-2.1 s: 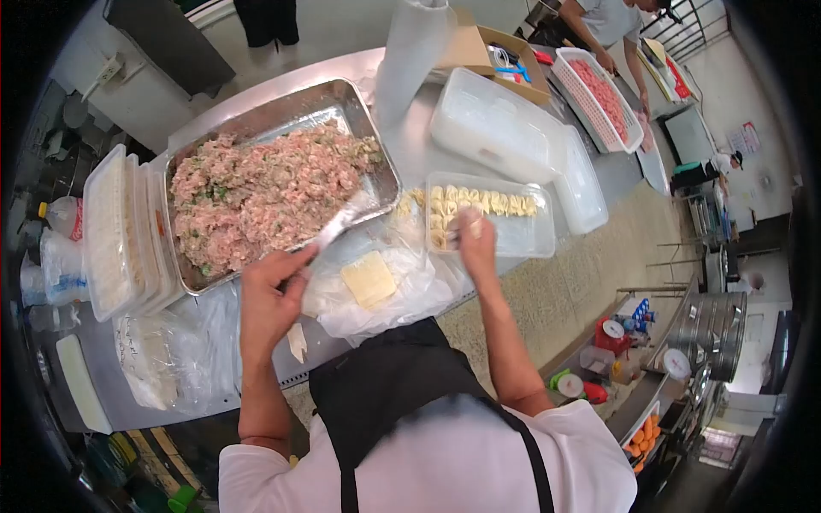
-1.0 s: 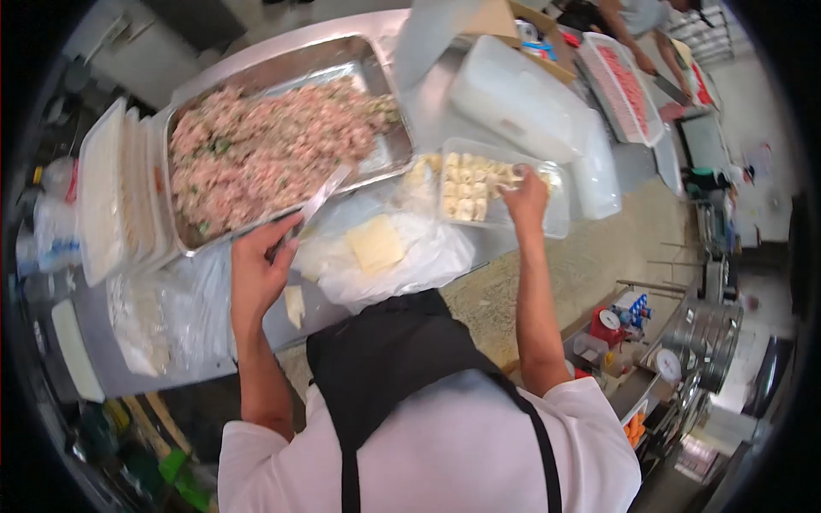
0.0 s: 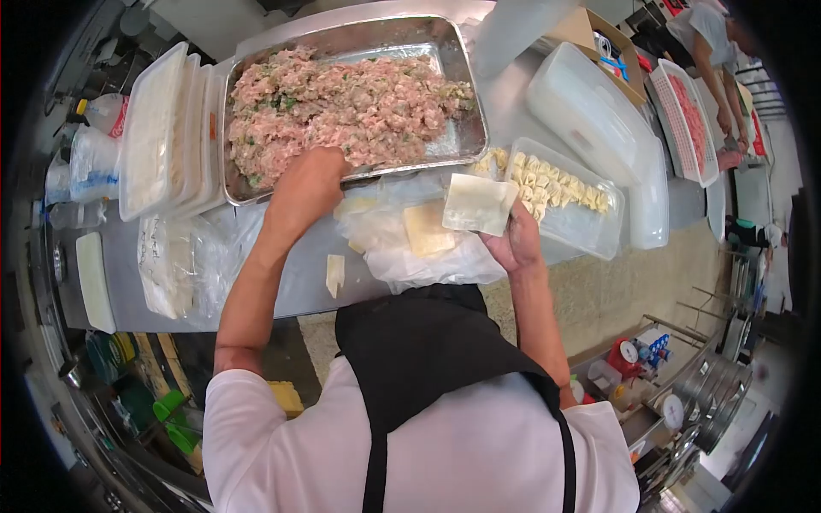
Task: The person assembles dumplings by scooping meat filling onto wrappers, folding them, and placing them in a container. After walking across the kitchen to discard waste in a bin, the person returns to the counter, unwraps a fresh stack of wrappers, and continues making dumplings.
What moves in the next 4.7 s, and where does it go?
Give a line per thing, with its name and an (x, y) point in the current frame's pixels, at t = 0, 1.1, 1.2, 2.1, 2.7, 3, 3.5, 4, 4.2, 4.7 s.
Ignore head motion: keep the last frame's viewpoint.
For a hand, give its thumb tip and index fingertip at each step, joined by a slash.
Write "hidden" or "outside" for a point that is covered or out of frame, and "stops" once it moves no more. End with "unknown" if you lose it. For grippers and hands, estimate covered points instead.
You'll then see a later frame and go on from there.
flat metal filling spatula: hidden (381, 160) (393, 162) (421, 172) (438, 178) (450, 180) (428, 184) (402, 159) (402, 159) (398, 165)
pale yellow dumpling wrapper: (478, 205) (481, 190) (475, 185) (495, 171) (485, 170) (489, 160) (501, 190) (597, 204) (591, 197) (588, 201)
left hand: (329, 176)/(335, 173) (352, 164)/(367, 157) (361, 172)/(383, 158) (338, 165)/(353, 154) (392, 193)/(412, 183) (409, 205)/(432, 190) (378, 216)/(408, 197) (352, 202)/(368, 173) (352, 201)/(368, 173) (349, 208)/(366, 180)
right hand: (508, 194)/(481, 181) (509, 182)/(487, 167) (504, 177)/(483, 163) (522, 167)/(501, 149) (507, 163)/(483, 145) (507, 160)/(486, 138) (483, 187)/(486, 178) (590, 196)/(594, 200) (578, 198)/(590, 190) (572, 200)/(582, 202)

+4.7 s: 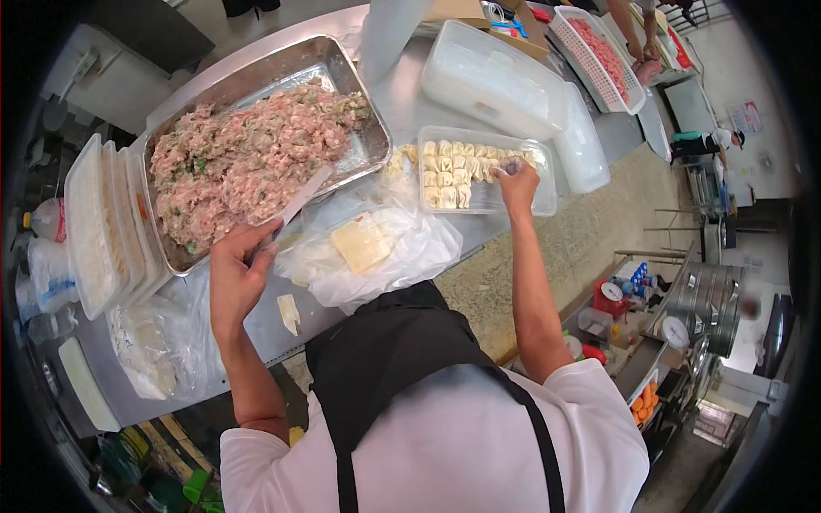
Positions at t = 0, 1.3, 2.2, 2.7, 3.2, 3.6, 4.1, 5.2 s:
flat metal filling spatula: (303, 196) (257, 205) (288, 202) (337, 208) (297, 212) (271, 215) (349, 209) (300, 197)
pale yellow dumpling wrapper: (361, 242) (350, 243) (380, 198) (375, 185) (395, 176) (389, 185) (386, 179) (521, 159)
left hand: (271, 250)/(277, 220) (224, 238)/(241, 210) (260, 223)/(279, 206) (308, 242)/(317, 220) (259, 227)/(273, 210) (241, 230)/(253, 213) (308, 242)/(323, 224) (266, 249)/(272, 221)
right hand: (494, 170)/(505, 169) (370, 258)/(365, 255) (405, 181)/(376, 174) (394, 169)/(367, 161) (419, 161)/(396, 152) (412, 169)/(390, 161) (405, 164)/(376, 156) (519, 151)/(516, 168)

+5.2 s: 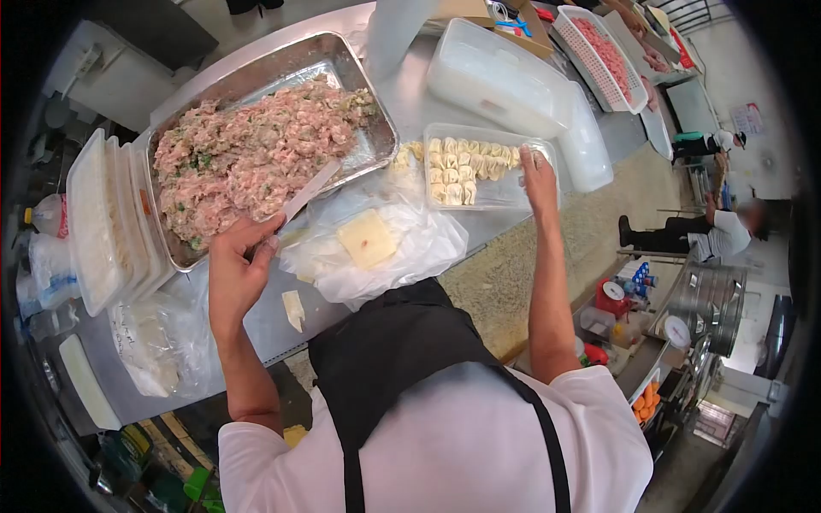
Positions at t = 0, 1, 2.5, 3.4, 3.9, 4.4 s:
flat metal filling spatula: (308, 191) (285, 213) (270, 190) (331, 203) (359, 197) (360, 210)
pale yellow dumpling wrapper: (367, 239) (367, 239) (388, 225) (390, 175) (386, 168) (403, 187)
left hand: (273, 243)/(279, 215) (268, 254)/(269, 224) (241, 206)/(250, 191) (304, 238)/(311, 220) (331, 232)/(346, 212) (320, 256)/(334, 233)
right hand: (525, 148)/(521, 165) (467, 186)/(468, 174) (404, 214)/(396, 210) (411, 163)/(385, 155) (405, 152)/(381, 142) (385, 186)/(384, 177)

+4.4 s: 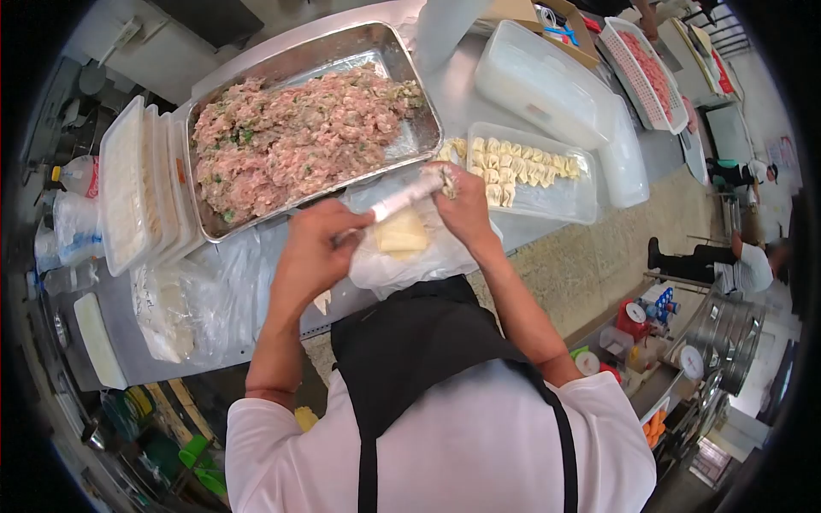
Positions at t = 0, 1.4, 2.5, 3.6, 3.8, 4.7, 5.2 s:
flat metal filling spatula: (402, 199) (334, 173) (316, 173) (320, 178) (335, 176) (337, 179) (393, 187)
pale yellow dumpling wrapper: (445, 181) (569, 168) hidden hidden hidden hidden hidden
pale yellow dumpling wrapper: (402, 231) (402, 231) (402, 231) (462, 193) (466, 203) (432, 188) (443, 169)
left hand: (357, 240)/(373, 218) (302, 228)/(308, 198) (292, 227)/(292, 198) (289, 206)/(297, 192) (308, 187)/(315, 182) (308, 205)/(326, 181) (356, 222)/(371, 200)
right hand: (427, 178)/(427, 169) (562, 177)/(566, 165) (410, 162)/(405, 144) (491, 166)/(449, 157) (499, 171)/(451, 159) (459, 167)/(432, 163) (460, 154)/(433, 142)

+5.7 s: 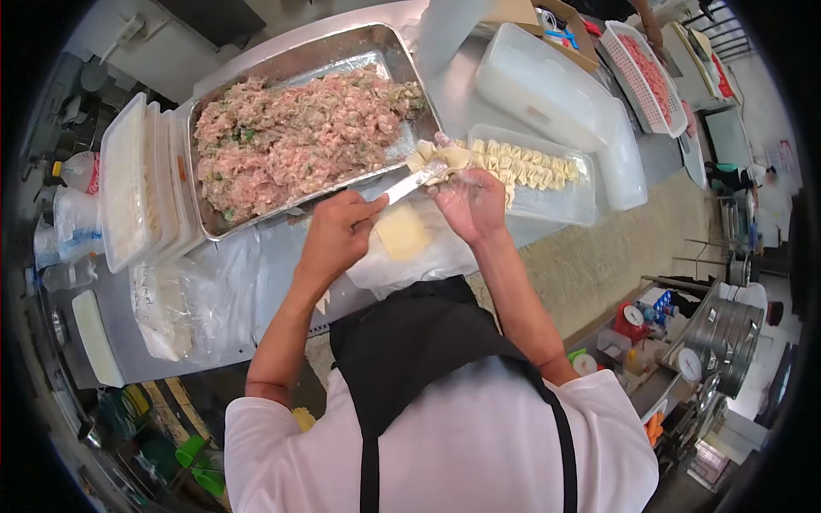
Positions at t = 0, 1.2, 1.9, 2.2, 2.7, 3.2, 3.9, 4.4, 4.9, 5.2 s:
flat metal filling spatula: (403, 189) (356, 172) (352, 177) (342, 180) (343, 184) stops
pale yellow dumpling wrapper: (440, 160) (580, 176) (577, 177) (572, 180) (565, 177) hidden hidden hidden hidden hidden
left hand: (369, 219)/(386, 198) (318, 222)/(328, 194) (313, 228)/(322, 199) (309, 228)/(316, 200) (313, 232)/(319, 202) stops
right hand: (467, 160)/(439, 141) (566, 180)/(579, 172) (566, 181)/(572, 173) (565, 183)/(575, 171) (555, 180)/(568, 171) (550, 179)/(558, 166) (541, 179)/(548, 163) (569, 178)/(576, 159) (557, 183)/(574, 174) (565, 185)/(578, 171)

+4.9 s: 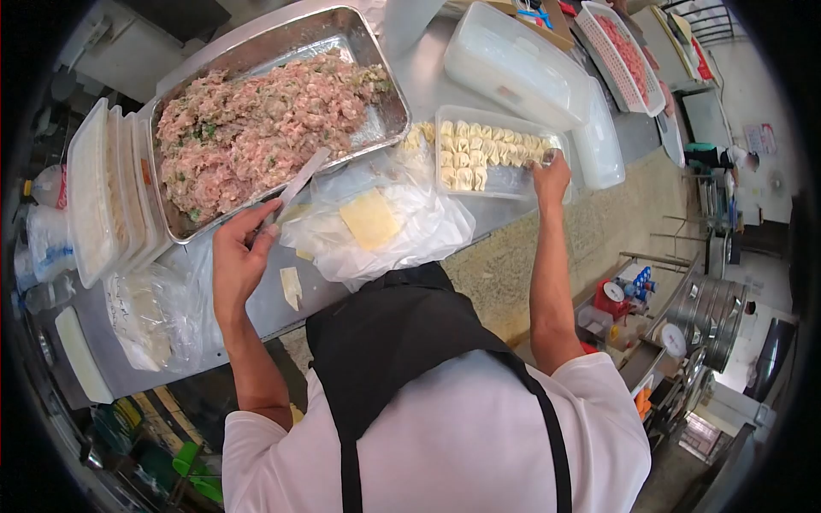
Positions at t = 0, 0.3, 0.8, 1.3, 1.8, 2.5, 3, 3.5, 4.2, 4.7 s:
flat metal filling spatula: (300, 178) (303, 179) (294, 186) (268, 172) (299, 142) (318, 157) (328, 150) (354, 172) (287, 161) (284, 157)
pale yellow dumpling wrapper: (369, 219) (369, 219) (355, 217) (355, 212) (420, 186) (425, 164) (428, 160) (408, 149) (425, 145) (419, 154)
left hand: (275, 232)/(278, 200) (275, 233)/(279, 202) (276, 231)/(276, 203) (233, 199)/(247, 173) (270, 160)/(268, 164) (286, 170)/(300, 156) (300, 162)/(309, 155) (321, 197)/(337, 179) (246, 182)/(260, 163) (243, 172)/(257, 157)
right hand: (531, 163)/(549, 153) (539, 165)/(553, 150) (374, 245)/(367, 235) (376, 224)/(374, 219) (465, 161)/(425, 157) (465, 154)/(436, 130) (465, 148)/(439, 129) (432, 135)/(403, 123) (456, 134)/(429, 119) (449, 138)/(421, 125)

